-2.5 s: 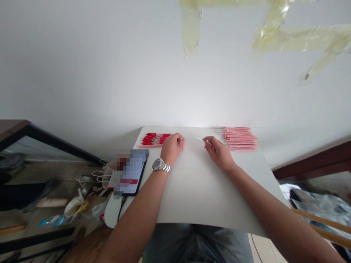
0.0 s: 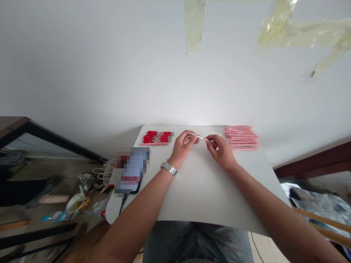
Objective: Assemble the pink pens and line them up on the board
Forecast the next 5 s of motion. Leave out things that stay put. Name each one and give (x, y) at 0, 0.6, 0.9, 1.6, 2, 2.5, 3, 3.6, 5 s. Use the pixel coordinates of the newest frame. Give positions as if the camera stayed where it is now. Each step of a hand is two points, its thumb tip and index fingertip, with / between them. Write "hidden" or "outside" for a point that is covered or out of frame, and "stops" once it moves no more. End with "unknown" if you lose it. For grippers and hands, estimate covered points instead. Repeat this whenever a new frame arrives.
white pen refill: (197, 137) (189, 132) (190, 133) (189, 136) (190, 136) (184, 138) (181, 142) (181, 143) hidden
left hand: (198, 136)/(197, 137) (186, 129)/(185, 130) (186, 129)/(185, 130) (187, 130)/(188, 129) (191, 132)/(190, 129) (185, 133)/(183, 131) (182, 137)/(181, 136) (183, 137)/(182, 137) (190, 135)/(191, 137)

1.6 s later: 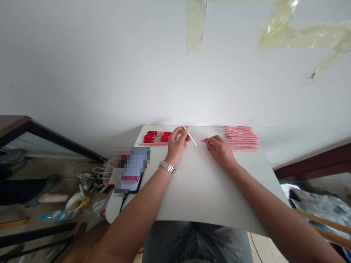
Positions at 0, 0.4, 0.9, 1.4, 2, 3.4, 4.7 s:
pink pen barrel: (208, 143) (208, 143) (208, 143) (208, 144) (207, 144) (208, 144) (202, 138)
white pen refill: (190, 136) (190, 137) (184, 139) (181, 142) (182, 143) hidden hidden
left hand: (188, 130)/(188, 129) (191, 132)/(190, 129) (185, 133)/(183, 132) (182, 137)/(182, 136) (183, 137)/(182, 137) (190, 135)/(192, 137) (195, 135)/(194, 134)

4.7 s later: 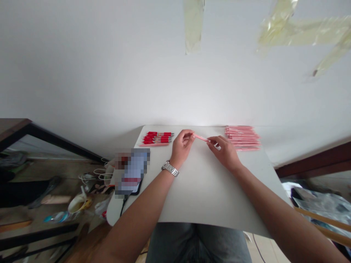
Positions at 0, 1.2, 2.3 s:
left hand: (196, 136)/(194, 134) (186, 133)/(187, 132) (185, 132)/(186, 133)

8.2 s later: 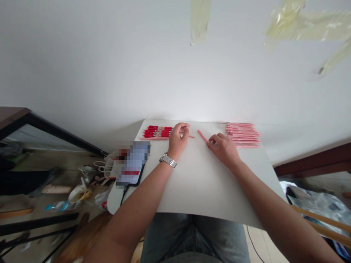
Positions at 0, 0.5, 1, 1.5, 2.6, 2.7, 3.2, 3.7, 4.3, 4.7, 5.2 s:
right hand: (208, 142)/(210, 143) (211, 137)/(214, 142) (208, 139)/(211, 147) (213, 135)/(215, 142) (208, 138)/(207, 137) (208, 138)/(208, 138) (210, 138)/(210, 138) stops

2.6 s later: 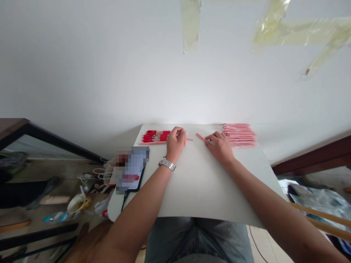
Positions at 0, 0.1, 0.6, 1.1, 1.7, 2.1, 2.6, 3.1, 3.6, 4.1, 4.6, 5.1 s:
left hand: (184, 131)/(185, 133) (184, 131)/(185, 133) (185, 132)/(186, 134) (190, 138)/(190, 135) (190, 139)/(191, 138) (190, 139)/(191, 139) (190, 139)/(191, 138) (188, 134)/(190, 134) (189, 132)/(189, 131) (191, 133)/(190, 132) (194, 134)/(194, 134) (194, 134)/(196, 134)

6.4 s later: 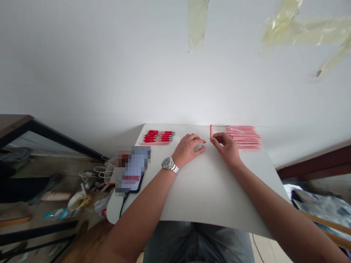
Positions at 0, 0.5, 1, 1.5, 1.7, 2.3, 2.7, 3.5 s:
pink pen barrel: (211, 132) (211, 132) (210, 132) (204, 136) (201, 138) (201, 139) (201, 139) (206, 135)
small pink pen plunger: (203, 148) (203, 146) (203, 144) (191, 135) (191, 133) (194, 134) (195, 134) hidden
left hand: (204, 149)/(206, 143) (204, 149)/(205, 149) (204, 144)/(204, 144) (192, 130)/(190, 131) (191, 130)/(189, 130) (195, 132)/(193, 132) stops
right hand: (211, 138)/(213, 137) (211, 138)/(213, 138) (211, 139)/(212, 138) (207, 143)/(208, 140) (206, 144)/(206, 142) (206, 145)/(205, 143) (206, 144)/(205, 142) (207, 142)/(208, 140)

